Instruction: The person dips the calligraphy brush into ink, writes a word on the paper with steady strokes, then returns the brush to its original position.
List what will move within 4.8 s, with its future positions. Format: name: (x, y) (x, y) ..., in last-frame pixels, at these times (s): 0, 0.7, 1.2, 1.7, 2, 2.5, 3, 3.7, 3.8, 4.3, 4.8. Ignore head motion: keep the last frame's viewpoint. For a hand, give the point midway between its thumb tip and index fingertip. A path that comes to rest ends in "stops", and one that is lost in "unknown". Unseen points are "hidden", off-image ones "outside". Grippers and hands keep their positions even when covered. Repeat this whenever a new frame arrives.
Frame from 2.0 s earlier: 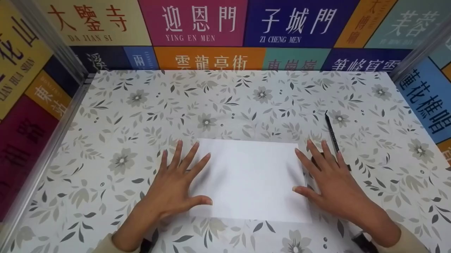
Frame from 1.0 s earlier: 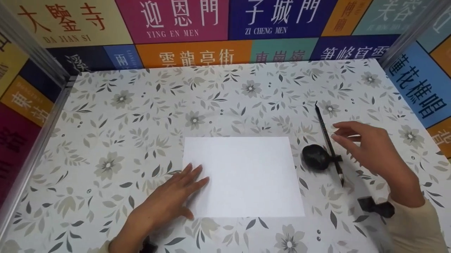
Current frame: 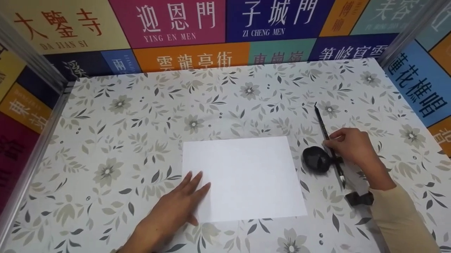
black calligraphy brush: (330, 148) (358, 123) (362, 122) (346, 122) (355, 125) (287, 135) (216, 115) (205, 118) (204, 118) (200, 123) (197, 127)
right hand: (332, 137) (364, 114) (358, 121) (342, 126) (349, 122) (299, 110) (235, 111) (219, 116) (218, 117) (215, 122) (210, 128)

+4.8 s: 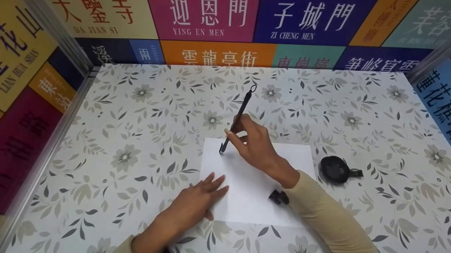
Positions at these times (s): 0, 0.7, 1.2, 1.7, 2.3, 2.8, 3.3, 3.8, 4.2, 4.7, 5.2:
black calligraphy brush: (236, 123) (242, 119) (242, 118) (241, 120) (240, 122) (240, 124) (242, 121) (242, 122) (244, 119) (247, 116) (269, 117)
right hand: (233, 126) (238, 122) (239, 119) (238, 121) (239, 124) (239, 126) (241, 124) (242, 122) (244, 120) (247, 118) (264, 117)

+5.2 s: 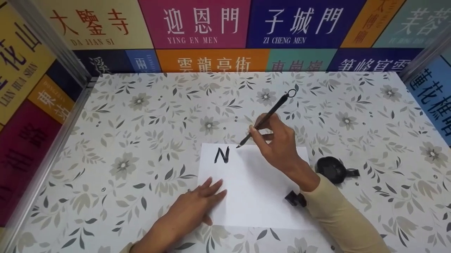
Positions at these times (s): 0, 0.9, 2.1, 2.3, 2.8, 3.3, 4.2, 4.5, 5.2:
black calligraphy brush: (263, 121) (255, 122) (251, 124) (251, 125) (251, 126) (250, 128) (253, 123) (255, 123) (257, 120)
right hand: (258, 121) (252, 121) (249, 127) (249, 128) (250, 129) (250, 131) (253, 127) (254, 125) (256, 122)

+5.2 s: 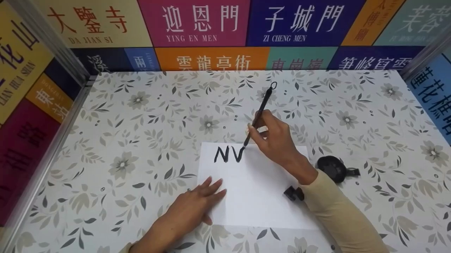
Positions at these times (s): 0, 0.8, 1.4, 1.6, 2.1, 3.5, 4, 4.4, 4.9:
black calligraphy brush: (256, 119) (282, 108) (281, 119) (276, 121) (272, 122) (269, 126) (268, 128) (266, 129) (281, 121)
right hand: (256, 121) (277, 109) (278, 121) (273, 122) (269, 123) (264, 129) (265, 131) (265, 132) (276, 123)

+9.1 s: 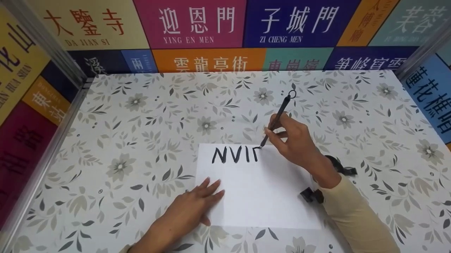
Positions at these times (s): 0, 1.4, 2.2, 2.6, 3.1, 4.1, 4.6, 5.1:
black calligraphy brush: (275, 122) (270, 126) (264, 130) (274, 125) (308, 121) (296, 124) (293, 126) (292, 127)
right hand: (272, 124) (269, 130) (264, 134) (270, 128) (298, 123) (291, 125) (288, 128) (288, 129)

